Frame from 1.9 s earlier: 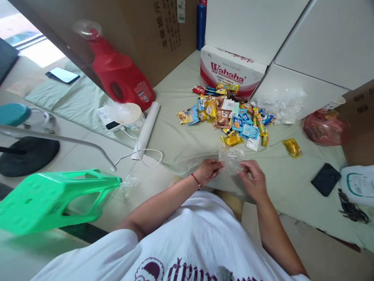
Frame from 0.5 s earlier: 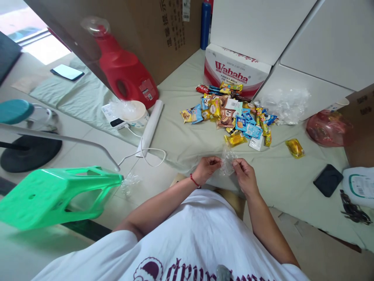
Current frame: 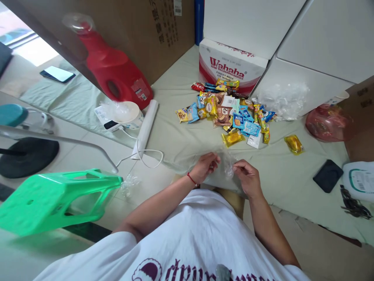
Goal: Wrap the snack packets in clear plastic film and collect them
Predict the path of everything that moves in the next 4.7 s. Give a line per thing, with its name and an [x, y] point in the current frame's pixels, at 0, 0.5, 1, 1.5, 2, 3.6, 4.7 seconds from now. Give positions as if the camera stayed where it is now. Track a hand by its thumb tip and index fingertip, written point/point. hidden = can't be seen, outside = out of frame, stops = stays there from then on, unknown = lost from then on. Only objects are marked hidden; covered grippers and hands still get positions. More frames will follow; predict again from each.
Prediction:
clear plastic film sheet: [227, 165] [232, 167] [233, 171] [231, 169] [231, 164] [227, 167] [226, 166]
left hand: [219, 152]/[219, 161] [231, 157]/[226, 162] [223, 152]/[221, 165] [230, 159]/[226, 165] [222, 156]/[219, 160] [218, 149]/[212, 151] [211, 148]/[214, 150]
right hand: [233, 168]/[233, 169] [236, 168]/[232, 165] [241, 164]/[239, 163] [236, 165]/[234, 163] [242, 164]/[242, 164] [244, 160]/[239, 168] [239, 162]/[237, 161]

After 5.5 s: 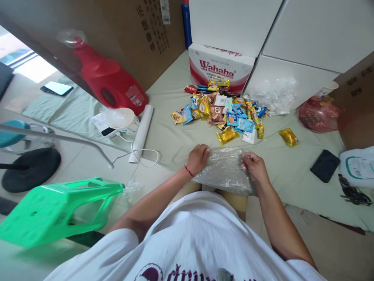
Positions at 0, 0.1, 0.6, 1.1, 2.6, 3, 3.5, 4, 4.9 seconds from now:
yellow snack packet: [227, 136] [227, 136] [227, 136] [227, 136] [227, 136] [227, 136] [224, 150] [222, 151] [219, 162]
blue snack packet: [245, 125] [245, 125] [245, 125] [245, 125] [237, 118] [246, 135] [224, 161] [227, 151] [226, 161]
left hand: [212, 154]/[213, 154] [218, 162]/[217, 157] [204, 141]/[203, 147] [194, 143]/[192, 141] [210, 179]/[208, 149] [209, 177]/[208, 150] [212, 168]/[210, 149] [210, 163]/[210, 149] [200, 167]/[205, 154]

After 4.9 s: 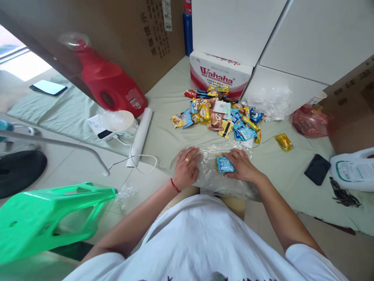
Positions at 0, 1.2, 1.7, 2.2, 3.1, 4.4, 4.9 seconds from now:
clear plastic film sheet: [219, 170] [223, 157] [230, 158] [227, 158] [219, 160] [222, 160] [227, 162]
yellow snack packet: [218, 165] [228, 165] [232, 167] [232, 168] hidden hidden hidden
blue snack packet: [226, 165] [225, 157] [225, 154] [224, 153] [218, 160] [222, 159] [226, 161]
left hand: [199, 170]/[204, 158] [189, 151]/[192, 147] [227, 166]/[227, 160] [227, 168]/[229, 162] [215, 161]/[211, 147] [213, 155]/[207, 152] [223, 161]/[224, 168]
right hand: [226, 175]/[222, 154] [237, 157]/[242, 164] [235, 146]/[236, 145] [226, 145]/[226, 149] [227, 165]/[220, 162] [228, 172]/[217, 166] [228, 176]/[221, 172]

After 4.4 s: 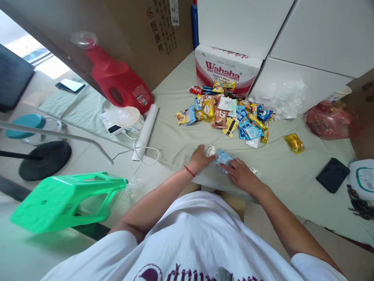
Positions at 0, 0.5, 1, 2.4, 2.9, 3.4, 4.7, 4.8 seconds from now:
clear plastic film sheet: [223, 159] [227, 162] [235, 170] hidden [332, 123] stops
blue snack packet: [224, 158] [227, 161] [232, 167] hidden hidden hidden hidden hidden
clear plastic film sheet: hidden hidden hidden hidden [294, 101] [295, 110] [237, 157] [236, 158]
left hand: [215, 154]/[209, 150] [224, 160]/[226, 168] [230, 164]/[224, 161] [199, 171]/[205, 168] [197, 172]/[204, 170] [206, 159]/[208, 163] [232, 158]/[227, 162] [223, 157]/[220, 161]
right hand: [229, 172]/[218, 165] [229, 176]/[221, 171] [249, 176]/[251, 176] unknown

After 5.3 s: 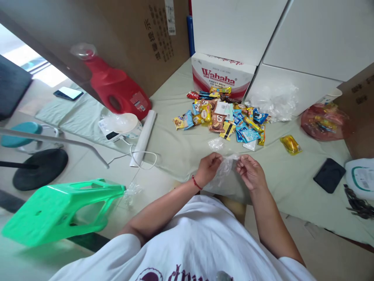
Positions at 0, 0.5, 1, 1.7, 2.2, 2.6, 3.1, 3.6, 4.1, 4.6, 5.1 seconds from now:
clear plastic film sheet: [226, 169] [222, 161] [216, 168] [214, 170] [209, 170] [220, 176] [212, 173] [216, 175] [221, 171] [226, 172] [230, 175]
small crumpled plastic scrap: [216, 144] [216, 144] [216, 144] [216, 144] [216, 144] [216, 144] [216, 144] [251, 116] stops
left hand: [223, 157]/[222, 162] [203, 149]/[202, 155] [212, 165]/[213, 167] [191, 153]/[188, 159] [188, 172]/[184, 164] [204, 163]/[201, 168] [189, 154]/[189, 167] [194, 150]/[201, 168] [192, 156]/[194, 170] [208, 154]/[199, 145] [220, 163]/[217, 160]
right hand: [242, 157]/[242, 160] [239, 164]/[240, 165] [213, 154]/[213, 155] [240, 175]/[241, 169] [231, 168]/[231, 168] [237, 171]/[237, 171] [235, 154]/[230, 148] [244, 128]/[248, 120] [238, 149]/[239, 153] [242, 152]/[241, 156] [245, 155]/[244, 160]

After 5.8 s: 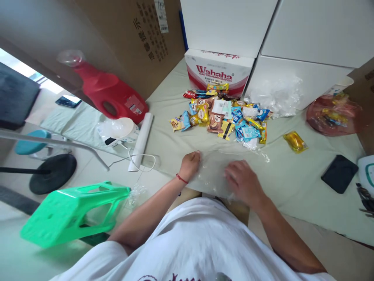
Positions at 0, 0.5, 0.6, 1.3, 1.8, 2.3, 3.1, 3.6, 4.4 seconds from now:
clear plastic film sheet: [221, 169] [228, 163] [229, 164] [227, 173] stops
blue snack packet: [250, 132] [250, 132] [250, 132] [250, 132] [247, 131] [248, 134] [243, 133] [244, 135] [221, 164]
left hand: [199, 152]/[198, 161] [210, 174]/[215, 173] [218, 172]/[221, 171] [211, 158]/[209, 147] [207, 162]/[206, 149] [207, 163]/[205, 151] [206, 163]/[205, 151] [206, 163]/[205, 151] [202, 160]/[202, 150]
right hand: [228, 173]/[223, 171] [216, 186]/[207, 178] [216, 186]/[207, 178] [249, 162]/[238, 155] [247, 132]/[251, 125] [249, 130]/[253, 131] [246, 131]/[249, 124] [247, 133]/[248, 131] [235, 171]/[223, 166]

